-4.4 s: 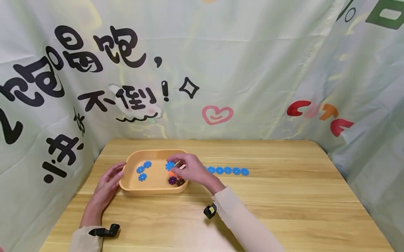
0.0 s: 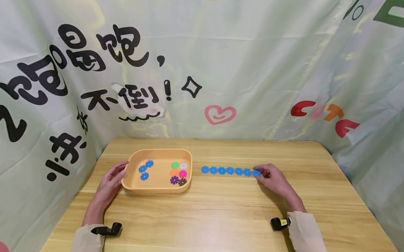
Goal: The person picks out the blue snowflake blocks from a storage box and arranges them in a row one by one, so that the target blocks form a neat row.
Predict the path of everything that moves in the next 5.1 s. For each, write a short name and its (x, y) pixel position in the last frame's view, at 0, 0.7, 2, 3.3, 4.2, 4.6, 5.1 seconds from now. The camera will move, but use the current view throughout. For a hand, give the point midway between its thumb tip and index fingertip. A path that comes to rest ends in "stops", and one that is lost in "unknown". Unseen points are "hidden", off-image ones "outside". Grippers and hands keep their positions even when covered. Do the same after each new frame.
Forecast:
right hand: (259, 174) (259, 174) (234, 170) (171, 169) (148, 173) (147, 176) (146, 179)

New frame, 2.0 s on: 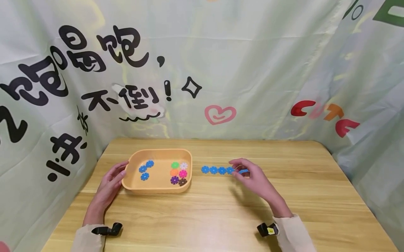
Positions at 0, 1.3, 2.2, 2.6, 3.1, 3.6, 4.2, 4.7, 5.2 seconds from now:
blue snowflake block: (145, 176) (145, 176) (145, 176) (145, 176) (144, 178) (146, 177) (149, 172) (159, 167) (169, 172)
right hand: (234, 170) (171, 170) (148, 173) (147, 176) (146, 179) (148, 178) (150, 172) (159, 169) (168, 173)

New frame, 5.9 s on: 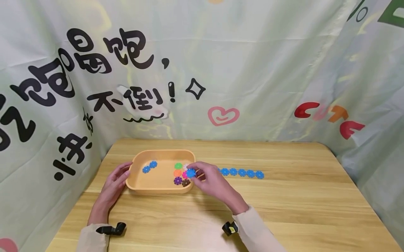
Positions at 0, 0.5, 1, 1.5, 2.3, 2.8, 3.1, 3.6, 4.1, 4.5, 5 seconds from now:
blue snowflake block: (191, 173) (205, 174) (221, 173) (236, 172) (261, 166) (269, 170) (269, 181) (271, 178) stops
right hand: (191, 175) (206, 176) (222, 175) (237, 173) (265, 167) (272, 171) (274, 177) (276, 176) (276, 173) (277, 174) (273, 174)

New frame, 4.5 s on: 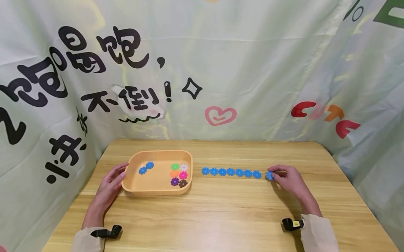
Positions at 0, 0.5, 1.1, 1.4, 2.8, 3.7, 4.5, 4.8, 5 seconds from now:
right hand: (275, 174) (270, 173) (270, 175) (269, 176) (244, 173) (202, 179) (175, 167) (168, 166) (161, 165)

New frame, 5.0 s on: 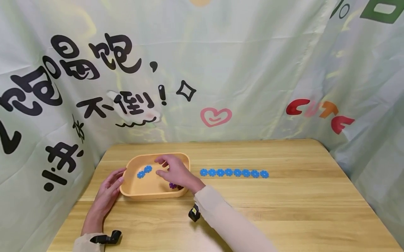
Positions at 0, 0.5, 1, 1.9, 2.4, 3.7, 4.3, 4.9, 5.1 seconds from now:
blue snowflake block: (148, 169) (148, 169) (148, 171) (150, 176) (151, 171) (172, 170) (193, 172) (217, 174) (226, 174)
right hand: (157, 168) (151, 168) (151, 172) (152, 176) (152, 170) (173, 173) (195, 175) (219, 176) (228, 176)

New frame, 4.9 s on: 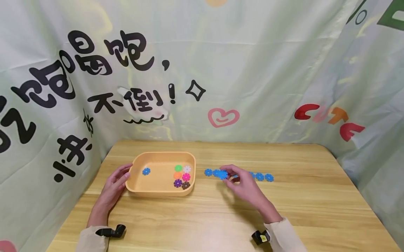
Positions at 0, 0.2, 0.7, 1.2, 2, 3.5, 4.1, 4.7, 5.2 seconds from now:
blue snowflake block: (223, 174) (232, 175) (249, 171) (271, 169) (282, 175) (278, 178) stops
right hand: (225, 176) (234, 177) (252, 172) (274, 169) (286, 176) (282, 180) (279, 171) (254, 175) (228, 176)

